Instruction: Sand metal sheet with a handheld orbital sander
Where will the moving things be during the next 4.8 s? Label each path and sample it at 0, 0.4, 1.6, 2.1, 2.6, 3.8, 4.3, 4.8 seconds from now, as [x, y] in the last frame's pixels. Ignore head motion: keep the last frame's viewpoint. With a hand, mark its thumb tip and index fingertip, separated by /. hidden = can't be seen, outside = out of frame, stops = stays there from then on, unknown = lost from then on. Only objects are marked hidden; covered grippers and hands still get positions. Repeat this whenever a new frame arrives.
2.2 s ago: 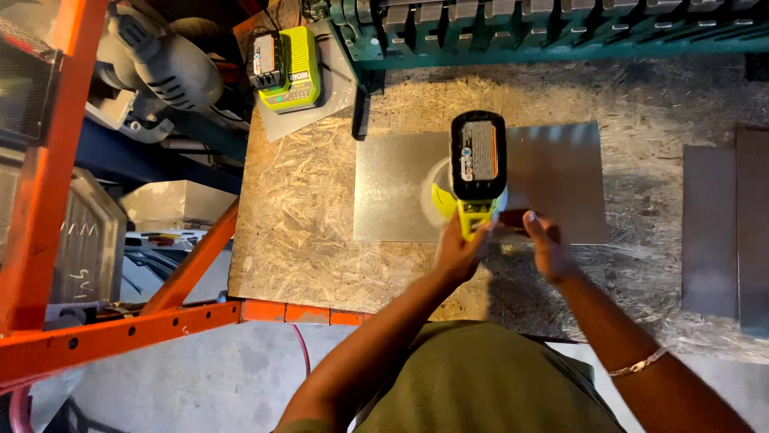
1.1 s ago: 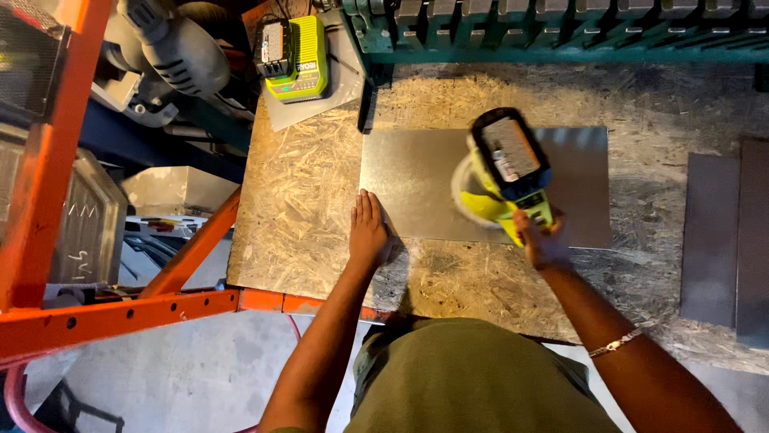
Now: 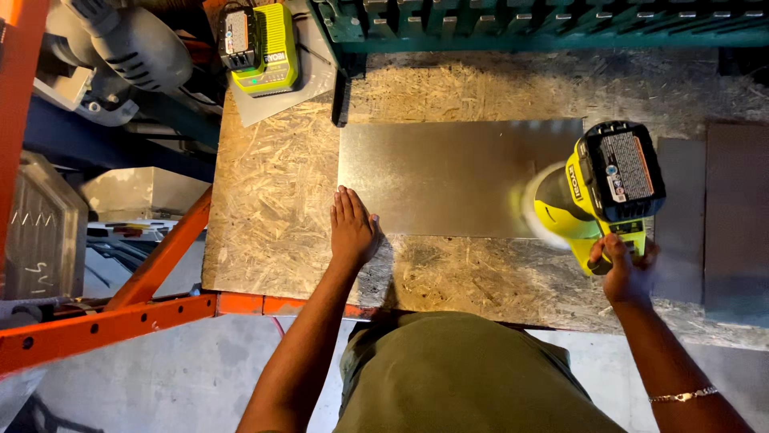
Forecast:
yellow-green cordless orbital sander: [591, 196] [596, 188] [498, 171] [519, 185] [611, 182] [430, 201] [544, 192] [606, 206]
right hand: [610, 235]/[612, 248] [611, 226]/[608, 235] [510, 198]/[513, 213] [535, 216]/[541, 224] [616, 213]/[605, 228] [446, 231]/[451, 229] [562, 229]/[584, 232] [617, 246]/[604, 266]

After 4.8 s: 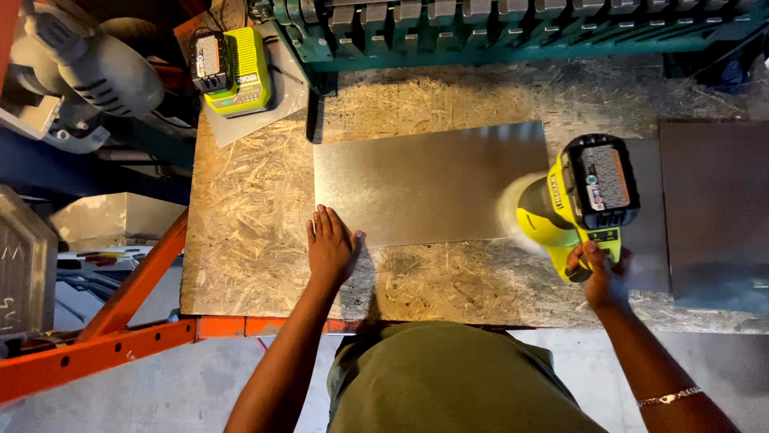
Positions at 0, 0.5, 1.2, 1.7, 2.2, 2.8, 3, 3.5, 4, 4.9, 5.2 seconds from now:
yellow-green cordless orbital sander: [574, 206] [487, 205] [460, 156] [517, 135] [574, 144] [587, 207] [580, 175] [537, 128] [568, 194] [500, 128] [486, 159]
left hand: [359, 232]/[329, 208] [331, 228]/[330, 209] [370, 238]/[328, 207] stops
right hand: [587, 243]/[578, 262] [500, 239]/[511, 245] [475, 179]/[479, 194] [532, 153]/[530, 173] [586, 159]/[587, 176] [597, 242]/[581, 264] [588, 204]/[590, 220] [541, 145]/[539, 165] [577, 224]/[566, 243] [510, 144]/[508, 164] [497, 184]/[515, 189]

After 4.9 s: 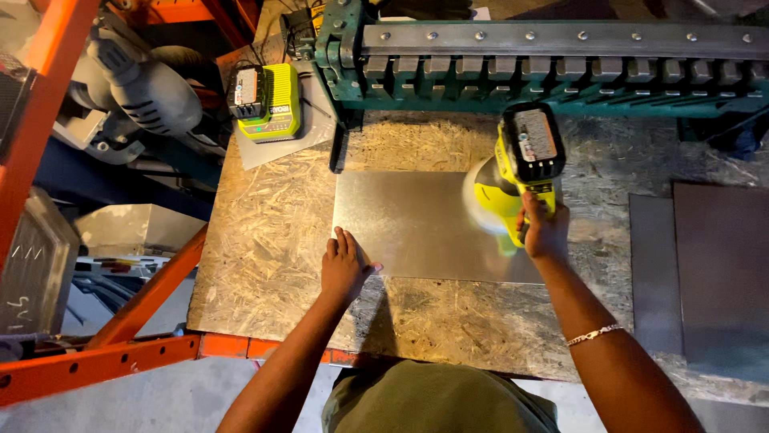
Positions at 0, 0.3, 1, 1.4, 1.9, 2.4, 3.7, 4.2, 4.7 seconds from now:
yellow-green cordless orbital sander: [517, 174] [500, 202] [542, 236] [510, 176] [468, 218] [472, 259] [433, 197] [453, 244] [473, 194]
left hand: [380, 268]/[345, 233] [380, 268]/[346, 233] [379, 269]/[346, 233] [381, 269]/[346, 234] [381, 270]/[347, 235] [380, 268]/[346, 233] [358, 266]/[348, 235] stops
right hand: [526, 191]/[522, 209] [510, 227]/[528, 233] [555, 267]/[555, 282] [522, 195]/[519, 218] [478, 252]/[492, 253] [501, 292]/[505, 298] [445, 220]/[454, 240] [469, 273]/[479, 275] [484, 217]/[496, 225]

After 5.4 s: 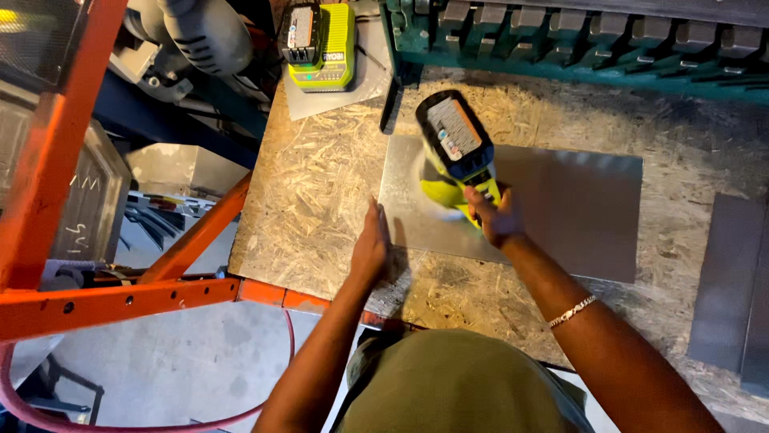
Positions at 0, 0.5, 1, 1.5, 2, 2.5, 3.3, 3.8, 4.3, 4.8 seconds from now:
yellow-green cordless orbital sander: [454, 159] [472, 222] [584, 212] [665, 209] [547, 165] [437, 148] [533, 164] [671, 182] [683, 240] [708, 203]
shiny rectangular metal sheet: [508, 204] [510, 208] [508, 208] [510, 216] [520, 221] [521, 221] [517, 214] [519, 219] [530, 231] [528, 222]
left hand: [385, 226]/[372, 197] [390, 239]/[391, 208] [438, 245]/[397, 211] [447, 259]/[401, 221] [442, 268]/[410, 218] [437, 267]/[417, 226] [431, 271]/[418, 233] [428, 268]/[419, 231] [435, 261]/[425, 229] [433, 261]/[427, 233]
right hand: [461, 182]/[470, 212] [493, 258]/[502, 258] [604, 247]/[606, 255] [679, 242]/[675, 254] [592, 191]/[568, 198] [445, 168]/[455, 190] [550, 192]/[556, 203] [692, 206]/[698, 221] [703, 281]/[690, 294] [720, 235]/[713, 246]

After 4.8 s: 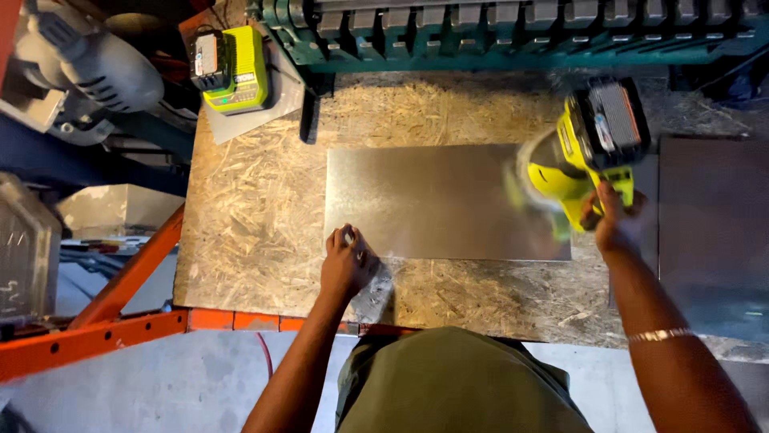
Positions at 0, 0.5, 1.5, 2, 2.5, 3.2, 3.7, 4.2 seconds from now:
yellow-green cordless orbital sander: [586, 155] [571, 152] [521, 180] [541, 174] [579, 178] [545, 210] [507, 194] [577, 164]
right hand: [600, 182]/[599, 193] [589, 177]/[587, 189] [547, 207]/[557, 213] [531, 201]/[533, 216] [562, 215]/[590, 217] [527, 257]/[542, 260] [504, 237]/[511, 244] [552, 208]/[575, 201]

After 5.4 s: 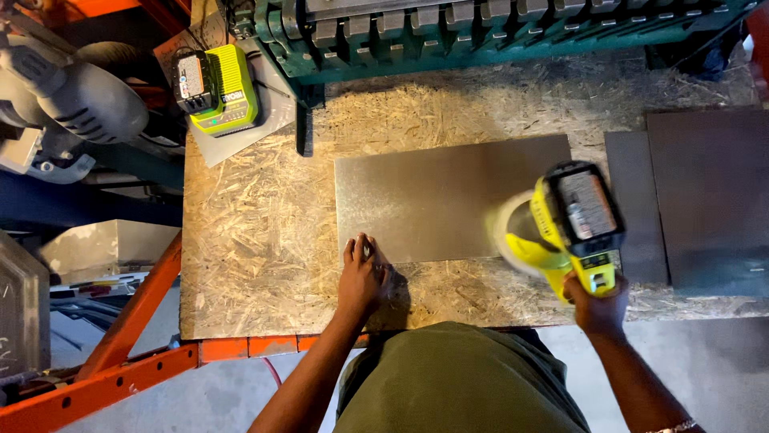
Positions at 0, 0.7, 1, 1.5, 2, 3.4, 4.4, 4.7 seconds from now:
yellow-green cordless orbital sander: [565, 232] [520, 140] [463, 173] [494, 233] [587, 206] [481, 216] [568, 138] [487, 140]
right hand: [568, 277]/[570, 284] [516, 181]/[528, 182] [473, 218]/[492, 212] [516, 281]/[521, 269] [588, 253]/[593, 251] [501, 262]/[514, 249] [555, 179]/[567, 177] [482, 179]/[492, 177]

